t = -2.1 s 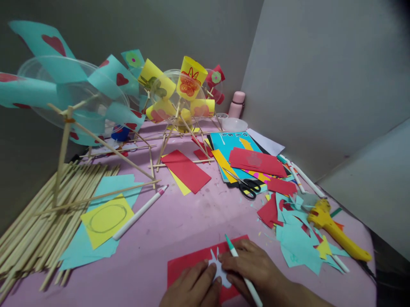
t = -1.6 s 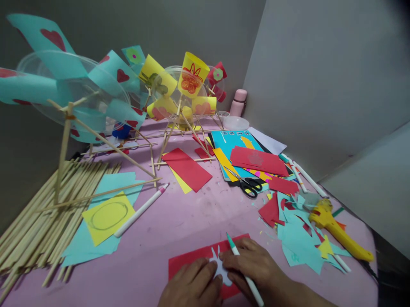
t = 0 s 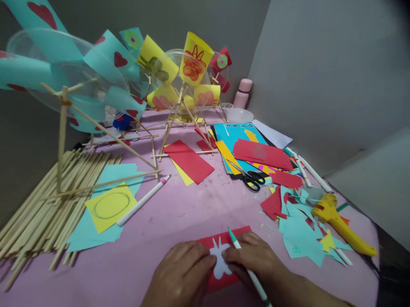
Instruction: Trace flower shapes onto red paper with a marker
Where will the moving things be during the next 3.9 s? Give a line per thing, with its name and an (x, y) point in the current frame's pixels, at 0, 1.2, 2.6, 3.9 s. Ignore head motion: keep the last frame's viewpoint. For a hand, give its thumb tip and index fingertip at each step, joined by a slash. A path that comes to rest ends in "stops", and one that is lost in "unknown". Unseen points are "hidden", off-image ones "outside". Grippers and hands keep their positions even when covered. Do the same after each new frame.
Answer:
left hand: (208, 267)/(218, 262) (219, 279)/(224, 267) (220, 276)/(226, 268) (215, 278)/(222, 266)
right hand: (230, 259)/(225, 264) (231, 256)/(225, 264) (232, 260)/(228, 267) (231, 261)/(223, 248)

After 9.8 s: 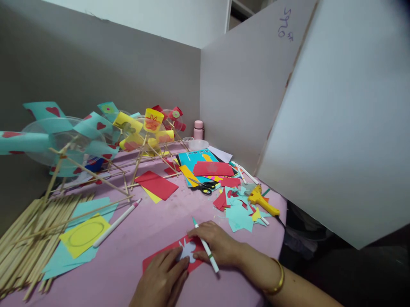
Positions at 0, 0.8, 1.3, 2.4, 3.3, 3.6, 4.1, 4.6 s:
white marker with green tip: (205, 246) (207, 249) (207, 249) (206, 248) (209, 243) (208, 249) (207, 261) (207, 260)
white butterfly-shaped paper template: (188, 251) (187, 253) (187, 252) (188, 252) (188, 252) (186, 253) (187, 256) (186, 259)
left hand: (187, 274)/(189, 262) (185, 273)/(190, 262) (185, 274)/(190, 262) (184, 272)/(190, 262) (182, 274)/(191, 265) (183, 273)/(190, 264) (182, 272)/(190, 264) (165, 274)/(175, 270)
right hand: (192, 262)/(187, 241) (194, 261)/(187, 243) (193, 263)/(187, 243) (194, 262)/(187, 241) (195, 242)/(190, 236) (191, 248)/(187, 244) (195, 265)/(189, 259) (194, 266)/(189, 256)

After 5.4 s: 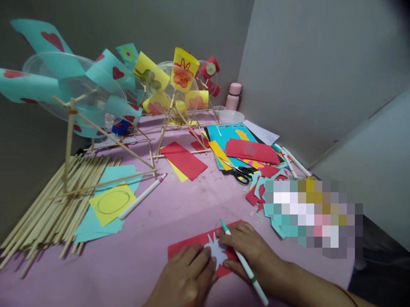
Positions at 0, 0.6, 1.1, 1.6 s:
white marker with green tip: (243, 262) (248, 263) (248, 262) (259, 226)
left hand: (217, 271)/(219, 263) (211, 264)/(220, 261) (215, 271)/(220, 258) (215, 270)/(219, 258)
right hand: (223, 261)/(218, 248) (227, 259)/(222, 253) (226, 257)/(222, 252) (237, 218)/(232, 229)

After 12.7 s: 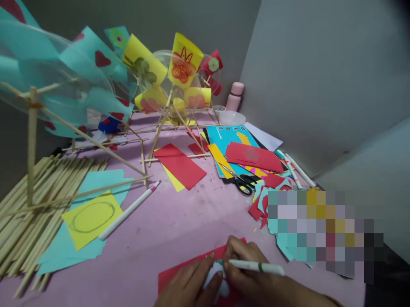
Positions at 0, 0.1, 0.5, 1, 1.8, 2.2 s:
white marker with green tip: (252, 266) (250, 264) (247, 261) (247, 261) (250, 258) (253, 257)
right hand: (229, 265)/(231, 274) (230, 265)/(229, 276) (230, 263)/(228, 280) (230, 264)/(232, 284) (232, 261)/(236, 271) (235, 260)/(238, 270)

